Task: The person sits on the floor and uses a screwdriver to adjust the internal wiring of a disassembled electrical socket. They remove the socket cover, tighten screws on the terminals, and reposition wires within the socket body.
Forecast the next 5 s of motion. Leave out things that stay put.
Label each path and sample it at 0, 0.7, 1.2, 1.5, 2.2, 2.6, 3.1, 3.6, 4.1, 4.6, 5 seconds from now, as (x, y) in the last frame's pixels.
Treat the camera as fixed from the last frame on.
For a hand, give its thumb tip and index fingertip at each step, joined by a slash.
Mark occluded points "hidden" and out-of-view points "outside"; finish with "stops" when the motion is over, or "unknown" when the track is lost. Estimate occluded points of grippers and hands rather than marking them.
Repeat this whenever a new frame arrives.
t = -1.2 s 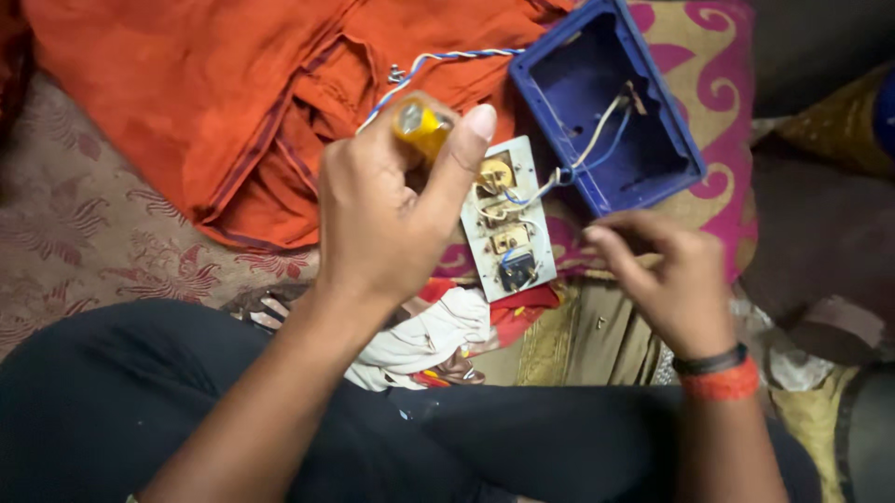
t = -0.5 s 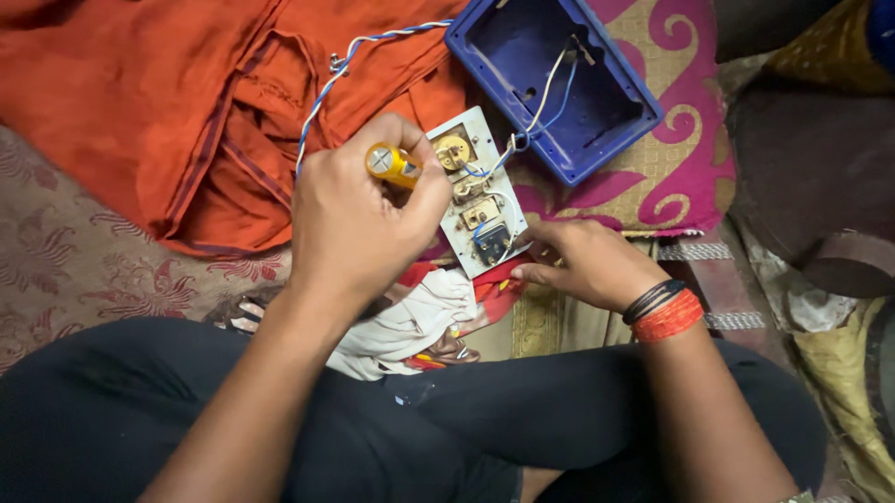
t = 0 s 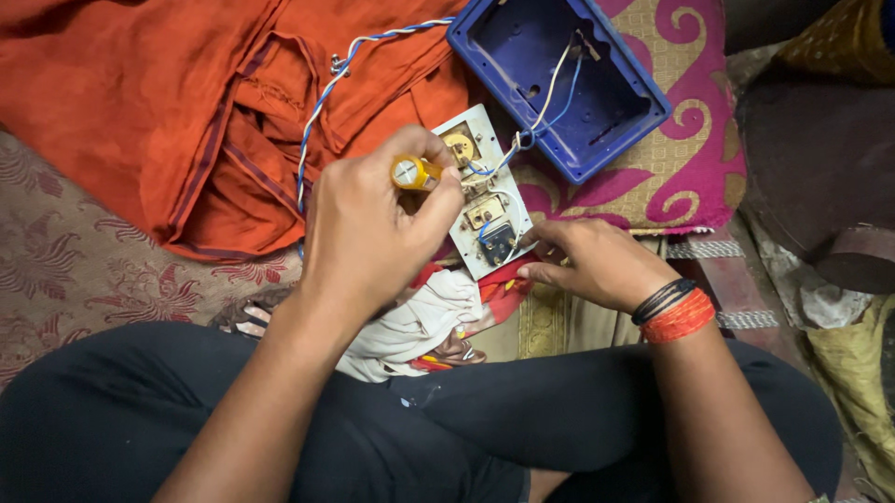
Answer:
yellow-handled screwdriver: (418, 175) (399, 164) (395, 163) (402, 174) (424, 222) (423, 199) (472, 233) (466, 242) (395, 187) hidden hidden
white socket plate with wiring: (478, 193) (479, 195) (476, 197) (474, 197) (473, 195) (460, 202) (455, 203) (458, 204) (465, 201) (468, 195) (494, 174)
left hand: (450, 170)/(442, 166) (432, 163)/(413, 180) (427, 155)/(400, 169) (431, 178)/(399, 192) (435, 242)/(400, 232) (434, 233)/(402, 220) (455, 234)/(430, 230) (429, 256)/(431, 245) (378, 211)/(368, 197) (498, 249)/(491, 241) (516, 237)/(500, 231)
right hand: (525, 270)/(531, 239) (523, 256)/(533, 237) (522, 249)/(525, 230) (523, 249)/(525, 226) (514, 250)/(540, 244) (516, 250)/(528, 244) (515, 251)/(524, 250) (517, 250)/(530, 263) (515, 262)/(540, 221) (529, 259)/(539, 236) (533, 249)/(547, 220)

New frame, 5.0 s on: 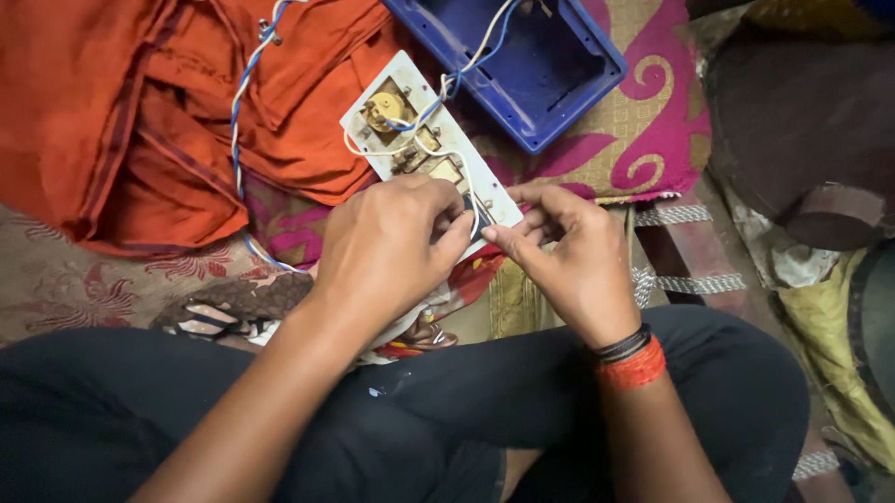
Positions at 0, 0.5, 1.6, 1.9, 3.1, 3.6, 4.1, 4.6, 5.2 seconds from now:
white socket plate with wiring: (428, 155) (433, 151) (446, 161) (442, 155) (434, 167) (437, 172) (428, 186) (434, 172) (440, 164)
left hand: (469, 222)/(452, 216) (467, 218)/(456, 210) (431, 213)/(425, 199) (484, 253)/(465, 226) (487, 212)/(485, 219) (461, 250)/(460, 236) (456, 225)/(447, 219) (440, 196)/(433, 182) (415, 207)/(413, 193)
right hand: (492, 232)/(507, 199) (494, 232)/(510, 194) (514, 219)/(519, 195) (515, 218)/(518, 193) (505, 217)/(509, 178) (503, 231)/(501, 216) (494, 232)/(490, 202) (497, 210)/(504, 179) (504, 199)/(514, 172)

